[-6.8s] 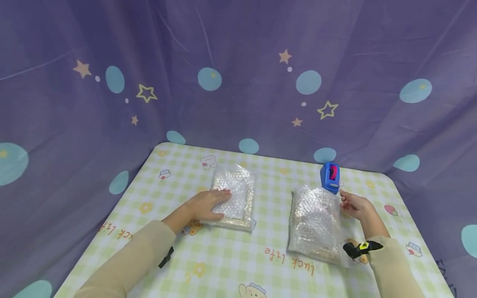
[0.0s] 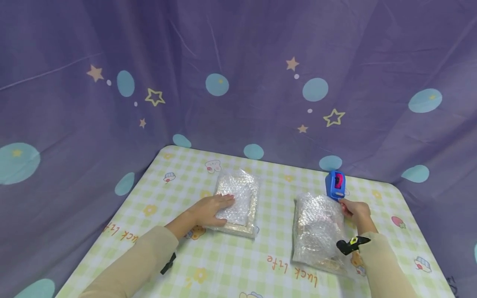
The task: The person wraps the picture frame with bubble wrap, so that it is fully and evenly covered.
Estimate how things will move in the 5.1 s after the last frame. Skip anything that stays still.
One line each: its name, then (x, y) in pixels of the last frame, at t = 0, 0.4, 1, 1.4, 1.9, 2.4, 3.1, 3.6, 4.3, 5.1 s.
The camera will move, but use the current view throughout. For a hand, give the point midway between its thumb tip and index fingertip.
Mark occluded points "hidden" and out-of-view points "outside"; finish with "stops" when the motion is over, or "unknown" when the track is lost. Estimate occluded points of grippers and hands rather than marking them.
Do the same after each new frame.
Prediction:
piece of clear tape: (339, 199) (339, 196) (306, 190) (283, 192) (255, 193) (233, 193) (236, 194) hidden hidden hidden
right hand: (337, 203) (333, 198) (302, 191) (278, 192) (250, 193) (229, 192) (233, 193) (234, 193) (245, 193) (248, 193)

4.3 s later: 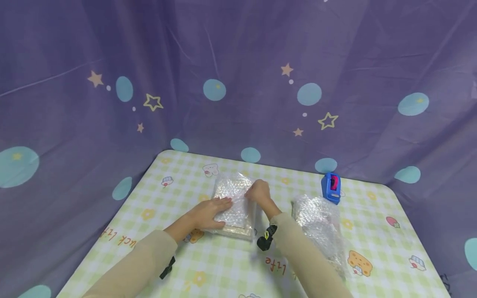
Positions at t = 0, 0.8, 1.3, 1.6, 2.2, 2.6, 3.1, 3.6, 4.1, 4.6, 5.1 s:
bubble-wrapped picture frame: (233, 206) (233, 206) (233, 205) (233, 205) (232, 205) (233, 204) (233, 205) (232, 204) (233, 204) (233, 203) (250, 188)
left hand: (223, 213) (224, 213) (223, 212) (227, 204) (229, 204) (230, 202) (230, 203) (229, 201) (212, 192) (209, 198) (225, 183)
right hand: (242, 196) (245, 195) (235, 202) (235, 203) (237, 202) (236, 203) (236, 204) (237, 203) (251, 200) (251, 204) (265, 192)

